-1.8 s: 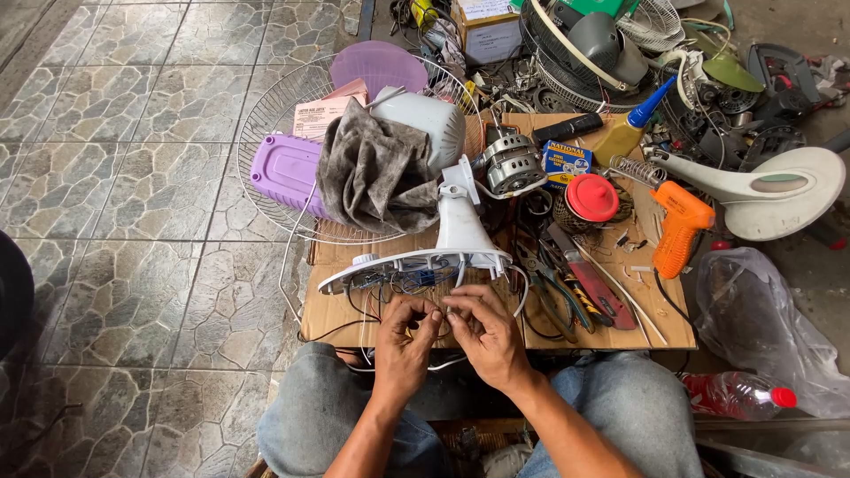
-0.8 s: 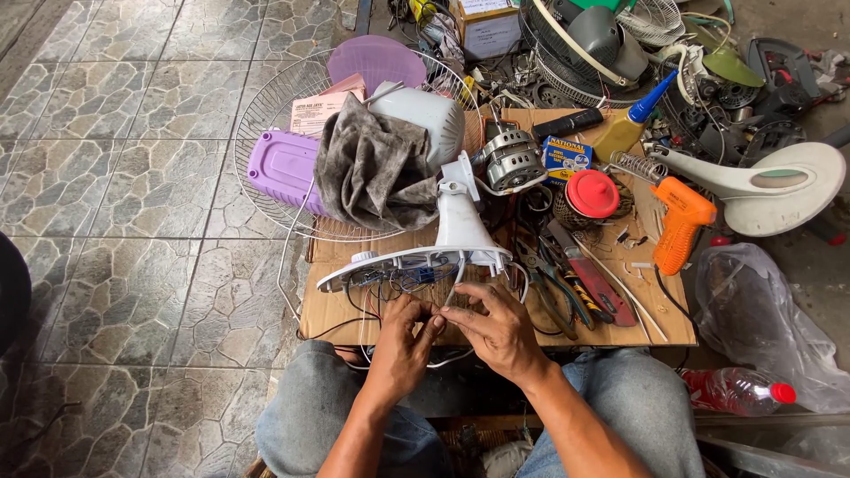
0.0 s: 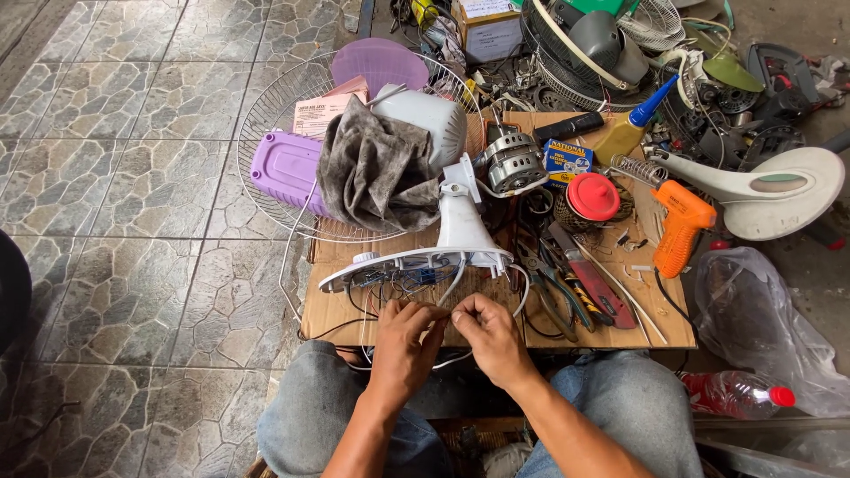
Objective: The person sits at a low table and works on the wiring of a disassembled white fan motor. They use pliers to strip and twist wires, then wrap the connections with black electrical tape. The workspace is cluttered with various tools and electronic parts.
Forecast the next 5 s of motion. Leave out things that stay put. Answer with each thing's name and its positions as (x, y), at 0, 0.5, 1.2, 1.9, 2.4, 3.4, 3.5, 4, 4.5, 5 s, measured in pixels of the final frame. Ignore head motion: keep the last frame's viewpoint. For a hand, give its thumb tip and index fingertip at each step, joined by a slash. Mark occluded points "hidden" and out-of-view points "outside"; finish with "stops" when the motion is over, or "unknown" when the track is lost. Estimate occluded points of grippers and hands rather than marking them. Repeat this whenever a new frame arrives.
right hand: (454, 314)/(453, 324) (462, 316)/(458, 306) (452, 318)/(452, 325) (447, 320)/(447, 310) (462, 311)/(450, 327) (460, 317)/(460, 308) (457, 319)/(462, 310) (453, 320)/(451, 327) (460, 319)/(461, 321) (466, 315)/(469, 311)

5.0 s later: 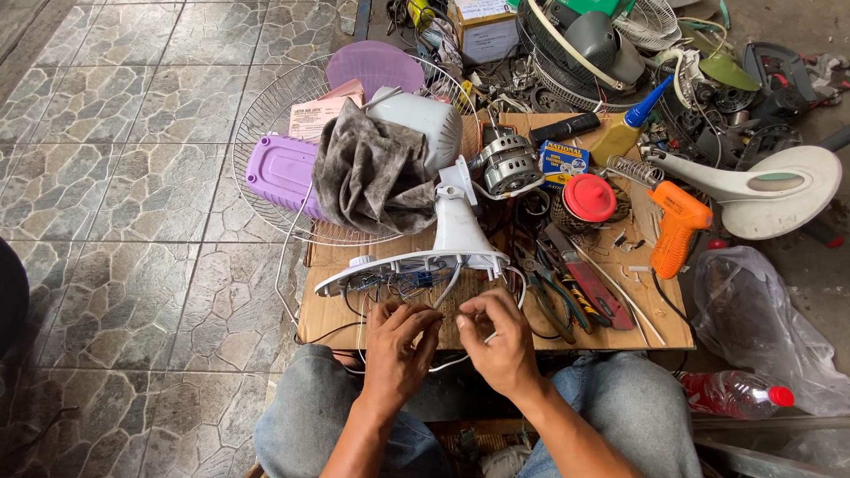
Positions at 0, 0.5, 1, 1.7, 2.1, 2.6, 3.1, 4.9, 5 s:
blue and yellow tape box: (563, 162) (563, 162) (563, 162) (563, 162) (563, 162) (563, 162) (563, 162) (553, 151) (552, 133)
left hand: (441, 322)/(443, 314) (444, 324)/(444, 316) (440, 322)/(443, 313) (443, 321)/(444, 316) (441, 322)/(443, 315) (439, 323)/(444, 316) (421, 335)/(426, 305) unknown
right hand: (463, 319)/(466, 314) (453, 325)/(451, 326) (459, 324)/(455, 312) (462, 314)/(457, 322) (449, 327)/(449, 316) (450, 320)/(448, 320) (553, 222)/(550, 219) (566, 164)/(564, 140) (570, 149)/(569, 128)

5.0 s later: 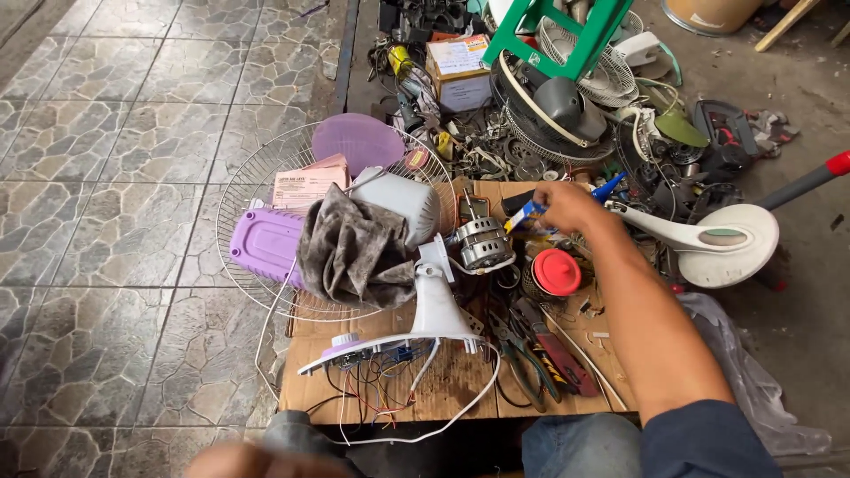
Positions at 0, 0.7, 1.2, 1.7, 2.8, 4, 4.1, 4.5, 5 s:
blue and yellow tape box: (523, 215) (449, 366) (436, 364) (430, 363) hidden (450, 435) (444, 431) (409, 366) (504, 389)
black electrical tape roll: hidden hidden hidden hidden hidden hidden hidden (555, 404) (552, 426)
right hand: (539, 230)/(539, 210) (466, 378)/(483, 326) (462, 376)/(461, 375) (450, 410)/(449, 380) (506, 347)/(494, 368) (480, 431)/(459, 408) (483, 430)/(458, 406) (563, 401)/(550, 390) (542, 384)/(522, 375)

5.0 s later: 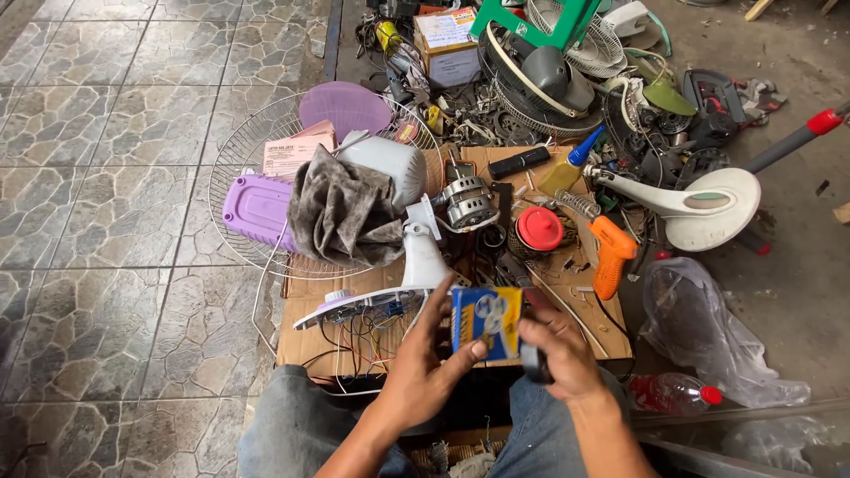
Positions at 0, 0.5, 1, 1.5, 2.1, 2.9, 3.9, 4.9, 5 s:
blue and yellow tape box: (486, 323) (525, 164) (512, 196) stops
black electrical tape roll: (534, 361) (554, 187) (564, 217) (462, 342) (447, 352) (452, 351) (457, 367) (442, 355) (442, 354)
left hand: (480, 346)/(449, 277) (419, 364)/(409, 324) (420, 353)/(416, 321) (442, 355)/(442, 339) (415, 354)/(414, 320) (446, 378)/(441, 361) (436, 383)/(430, 390) (404, 348)/(397, 344) (405, 347)/(398, 346)
right hand: (524, 323)/(506, 318) (545, 165)/(556, 179) (557, 184)/(551, 195) (486, 333)/(467, 305) (465, 363)/(451, 335) (449, 381)/(453, 327) (451, 382)/(463, 381) (445, 366)/(442, 353) (444, 365)/(442, 354)

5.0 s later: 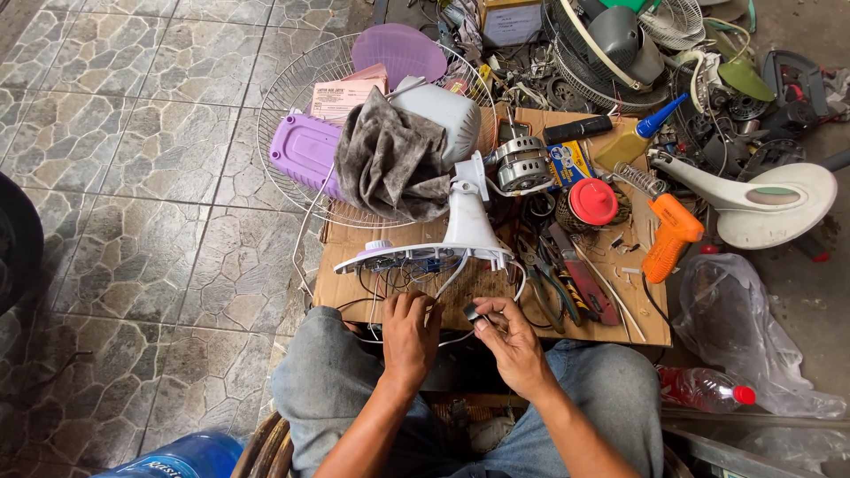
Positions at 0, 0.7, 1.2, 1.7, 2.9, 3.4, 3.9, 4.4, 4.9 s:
black electrical tape roll: (478, 315) (481, 306) (483, 305) (481, 305) (482, 311) (479, 309) (468, 310) (467, 302) (471, 289)
left hand: (440, 304)/(433, 302) (458, 299)/(460, 299) (459, 309)/(455, 299) (458, 311)/(456, 299) (462, 314)/(468, 310) (459, 311)/(460, 302) (460, 315)/(457, 311) stops
right hand: (479, 325)/(477, 315) (474, 304)/(478, 301) (472, 303)/(477, 302) (471, 303)/(474, 300) (475, 300)/(475, 302) (473, 307)/(471, 304) (471, 311)/(467, 308) (475, 308)/(470, 301) (469, 307)/(481, 276)

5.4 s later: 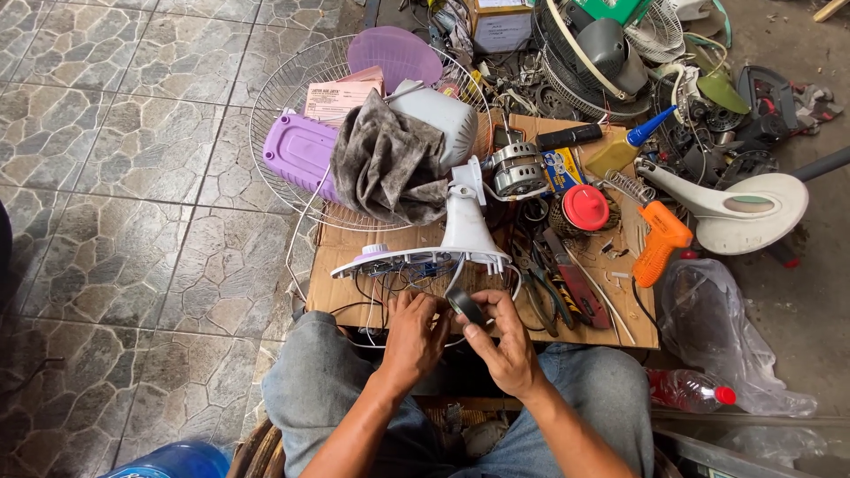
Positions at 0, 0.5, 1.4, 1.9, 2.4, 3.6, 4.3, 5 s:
right hand: (470, 329)/(470, 304) (466, 314)/(462, 298) (463, 314)/(468, 312) (469, 298)/(470, 287) (464, 320)/(471, 293) (470, 325)/(470, 291) (464, 323)/(464, 304) (470, 329)/(475, 320)

